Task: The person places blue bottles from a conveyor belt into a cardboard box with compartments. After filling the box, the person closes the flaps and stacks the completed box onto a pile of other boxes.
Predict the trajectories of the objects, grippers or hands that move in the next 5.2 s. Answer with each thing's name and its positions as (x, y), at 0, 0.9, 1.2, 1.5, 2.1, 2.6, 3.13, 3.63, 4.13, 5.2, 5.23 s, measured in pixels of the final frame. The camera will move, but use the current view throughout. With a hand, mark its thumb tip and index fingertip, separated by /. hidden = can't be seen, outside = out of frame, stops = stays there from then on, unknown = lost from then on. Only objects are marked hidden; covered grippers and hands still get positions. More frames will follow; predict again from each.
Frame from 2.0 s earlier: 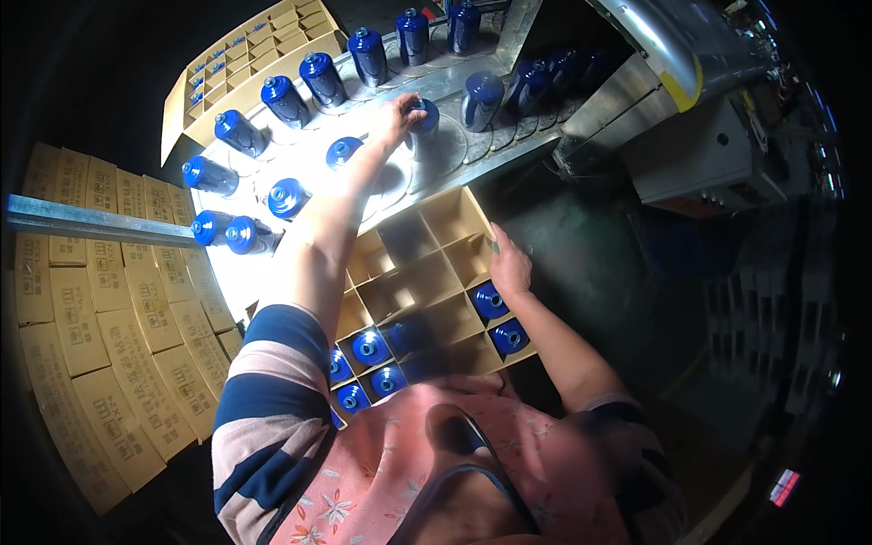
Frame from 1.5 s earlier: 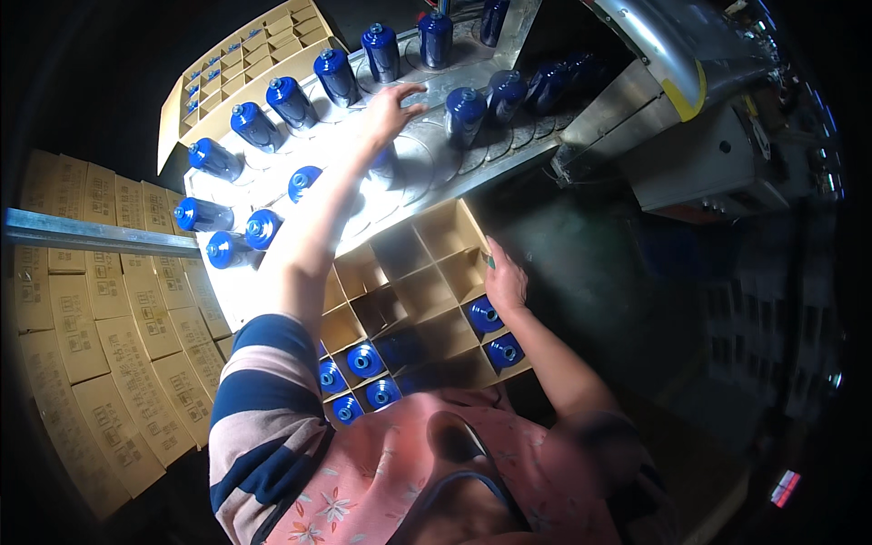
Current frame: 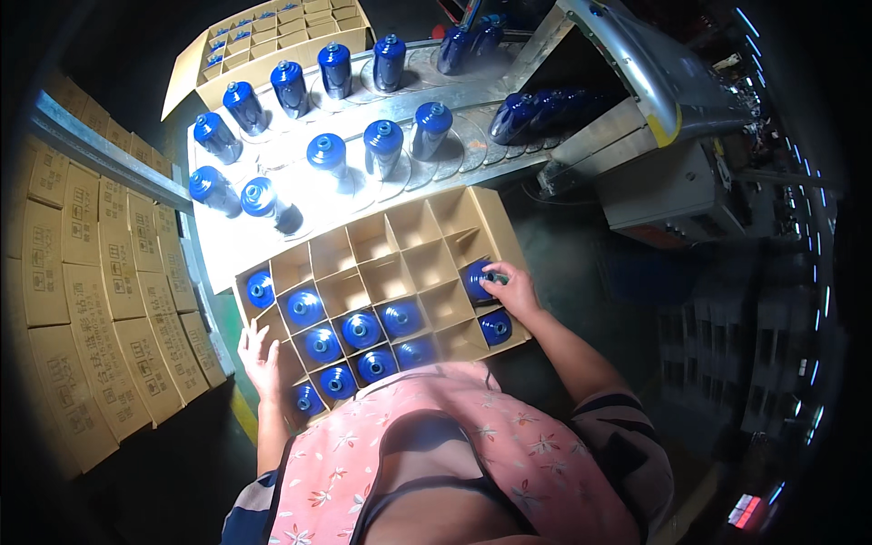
cardboard box with dividers: (381, 297) (381, 297) (381, 297) (384, 304) (382, 302) (375, 300) (380, 299) (393, 282) (385, 294) (383, 302) (382, 305)
blue bottle: (480, 281) (522, 95) (482, 108) (482, 108) (482, 108) hidden hidden hidden hidden hidden hidden
blue bottle: (260, 289) (260, 289) (260, 289) (260, 289) (260, 289) (268, 292) (269, 55) (366, 34) (234, 99) stops
left hand: (274, 345)/(264, 330) (278, 326)/(273, 314) (285, 318)/(278, 302) (296, 331)/(296, 319) (271, 310)/(258, 291) (268, 301)/(260, 286) (218, 52)/(216, 31) (366, 20)/(357, 14) (394, 79)/(403, 65) (294, 333)/(287, 318) (293, 346)/(284, 331)
right hand: (486, 279)/(489, 269) (521, 85)/(529, 82) (528, 155)/(523, 150) (500, 230)/(496, 219) (497, 239)/(496, 227) (496, 238)/(497, 223) (495, 237)/(497, 221) (498, 234)/(495, 214) (494, 233)/(493, 211) (499, 248)/(499, 220) (499, 248)/(499, 221)

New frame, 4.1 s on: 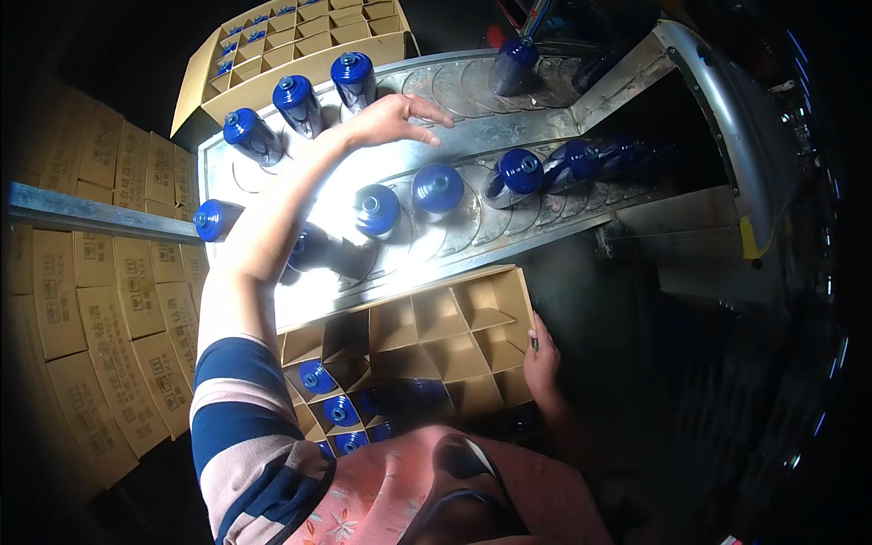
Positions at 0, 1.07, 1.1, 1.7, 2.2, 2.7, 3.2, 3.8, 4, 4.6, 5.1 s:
blue bottle: (316, 377) (316, 377) (316, 377) (321, 405) (328, 88) (413, 61) (225, 225) stops
blue bottle: (425, 392) (425, 392) (425, 392) (425, 392) (425, 392) (425, 392) (425, 392) (425, 392) (425, 392) (418, 399) (490, 425)
left hand: (431, 145)/(445, 121) (308, 422)/(301, 409) (307, 430)/(298, 416) (316, 416)/(312, 401) (289, 64)/(287, 31) (415, 48)/(407, 35) (426, 203)/(431, 171) (378, 281)/(379, 260) (280, 389)/(280, 381) (340, 432)/(338, 419) (334, 426)/(331, 414)
right hand: (531, 340)/(535, 315) (534, 351)/(540, 324) (534, 351)/(540, 325) (536, 350)/(540, 329) (529, 346)/(535, 322) (530, 333)/(535, 310) (529, 343)/(534, 317) (533, 349)/(539, 330) (456, 387)/(444, 375) (418, 424)/(413, 403) (545, 418)/(547, 403)

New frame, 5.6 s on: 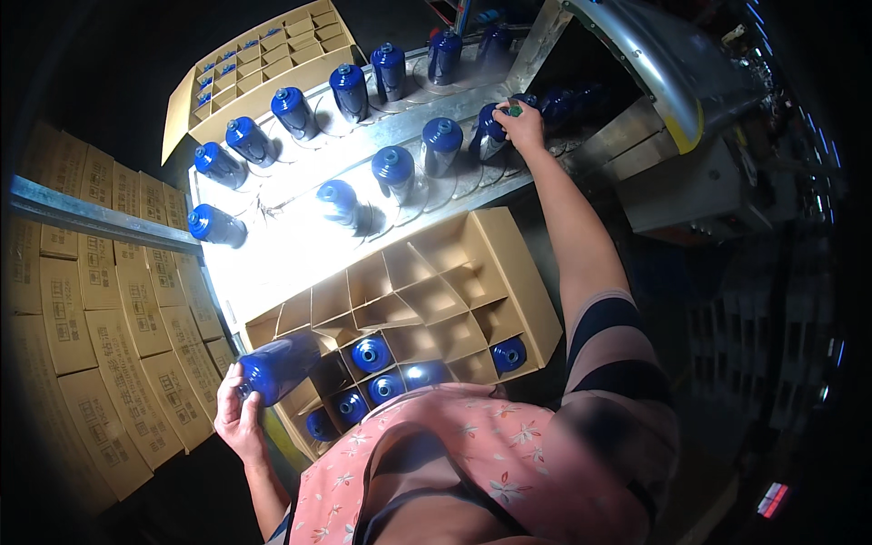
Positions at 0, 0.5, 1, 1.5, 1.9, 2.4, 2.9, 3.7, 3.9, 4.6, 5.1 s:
blue bottle: (492, 132) (450, 125) (464, 147) (464, 147) (464, 147) (464, 147) hidden hidden hidden hidden hidden
blue bottle: (279, 368) (262, 292) (324, 193) (376, 192) (376, 192) (376, 192) (376, 192) (376, 192) (376, 192) hidden hidden
blue bottle: (508, 356) (508, 356) (508, 356) (508, 356) (499, 362) (471, 297) (402, 163) (441, 126) (441, 126) hidden hidden
blue bottle: (350, 406) (350, 406) (350, 406) (350, 406) (350, 406) (350, 406) (337, 403) (247, 107) (303, 83) (284, 95) (240, 119)
left hand: (254, 398)/(239, 377) (237, 317)/(224, 295) (321, 196)/(315, 178) (329, 226)/(325, 206) (296, 416)/(294, 404) (322, 421)/(316, 407) (341, 414)/(330, 398) (217, 105)/(210, 84) (297, 65)/(290, 58) (284, 76)/(280, 66) (295, 84)/(289, 74)
right hand: (494, 113)/(499, 109) (452, 120)/(459, 108) (497, 125)/(501, 114) (512, 367)/(504, 350) (491, 381)/(492, 361) (499, 309)/(503, 292) (395, 149)/(405, 140) (484, 278)/(486, 256) (485, 279)/(483, 251) (483, 268)/(482, 245) (480, 276)/(477, 251)

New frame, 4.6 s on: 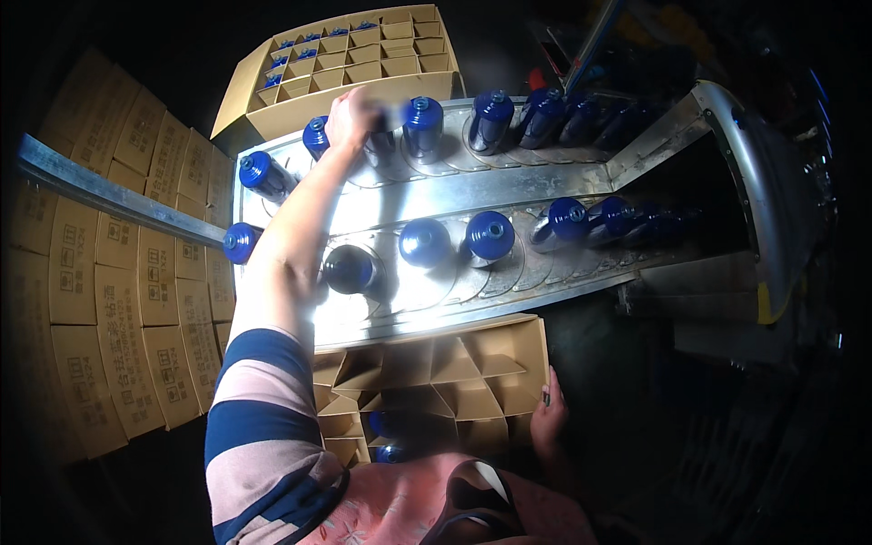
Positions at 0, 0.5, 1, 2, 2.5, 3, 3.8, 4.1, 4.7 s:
blue bottle: (376, 136) (313, 154) (313, 154) hidden hidden hidden hidden hidden hidden
blue bottle: (381, 422) (381, 422) (381, 422) (381, 422) (381, 434) (383, 435) (511, 113) (485, 119) hidden
left hand: (376, 104)/(373, 89) (385, 115)/(379, 99) (328, 371)/(329, 357) (368, 476)/(365, 466) (379, 461)/(378, 443) (388, 462)/(382, 444) (526, 95)/(519, 77) (497, 105)/(488, 87) (312, 463)/(310, 454)
right hand: (546, 391)/(552, 369) (540, 398)/(546, 375) (539, 406)/(548, 382) (548, 379)/(550, 361) (457, 263)/(485, 220) (521, 238)/(532, 225) (538, 396)/(546, 371) (545, 394)/(549, 368) (552, 394)/(559, 370)

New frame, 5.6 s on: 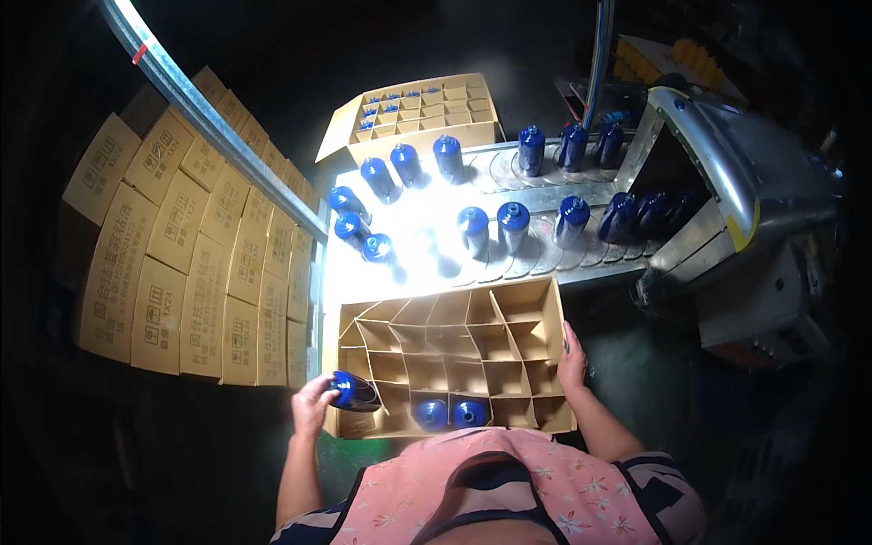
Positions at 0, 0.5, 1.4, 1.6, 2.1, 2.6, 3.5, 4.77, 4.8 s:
cardboard box with dividers: (447, 360) (449, 366) (459, 359) (464, 360) (453, 368) (450, 370) (448, 366) (466, 346) (465, 347)
blue bottle: (352, 391) (412, 116) (460, 138) (460, 138) (460, 138) hidden hidden hidden hidden
blue bottle: (432, 414) (432, 414) (432, 414) (432, 414) (432, 414) (432, 417) (476, 133) hidden hidden
left hand: (336, 394)/(332, 379) (386, 110)/(379, 96) (538, 193)/(544, 179) (561, 202)/(565, 189) (456, 250)/(458, 238) (416, 426)/(421, 409) (467, 112)/(465, 100) (490, 260)/(497, 253) (482, 299)/(490, 293)
right hand: (565, 349)/(568, 323) (562, 341)/(564, 314) (555, 332)/(559, 304) (562, 334)/(564, 304) (562, 350)/(562, 316) (558, 340)/(560, 317) (556, 347)/(560, 316) (554, 330)/(561, 299) (556, 331)/(561, 300)

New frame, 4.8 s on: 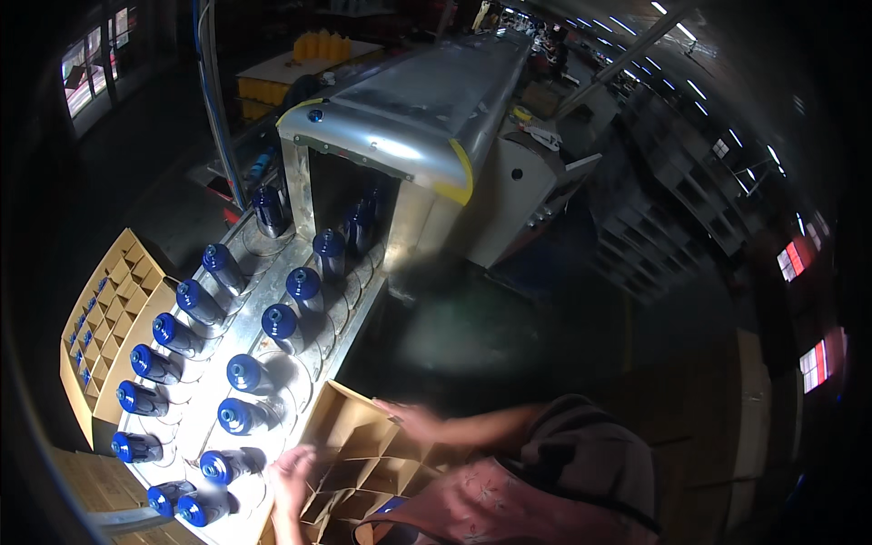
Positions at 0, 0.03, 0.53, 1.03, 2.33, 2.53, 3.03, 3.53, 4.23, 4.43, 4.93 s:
cardboard box with dividers: (357, 477) (359, 480) (384, 515) (382, 514) (340, 488) (346, 484) (377, 477) (371, 521) (391, 538) (395, 534) outside
blue bottle: (391, 505) (391, 505) (423, 522) (431, 532) (185, 317) (185, 317) (185, 317) hidden hidden hidden hidden
left hand: (300, 451)/(298, 441) (335, 481)/(333, 472) (442, 542)/(427, 529) outside/(428, 542) (222, 276)/(219, 265) (328, 242)/(325, 228) (366, 224)/(362, 210) outside outside outside outside
right hand: (400, 420)/(376, 400) (402, 420)/(377, 401) (419, 428)/(395, 411) (423, 427)/(400, 410) (407, 428)/(382, 414) (405, 431)/(391, 419) (394, 427)/(384, 416) (424, 434)/(400, 420) (501, 405)/(499, 413) (521, 408)/(511, 414) (475, 485)/(479, 472)

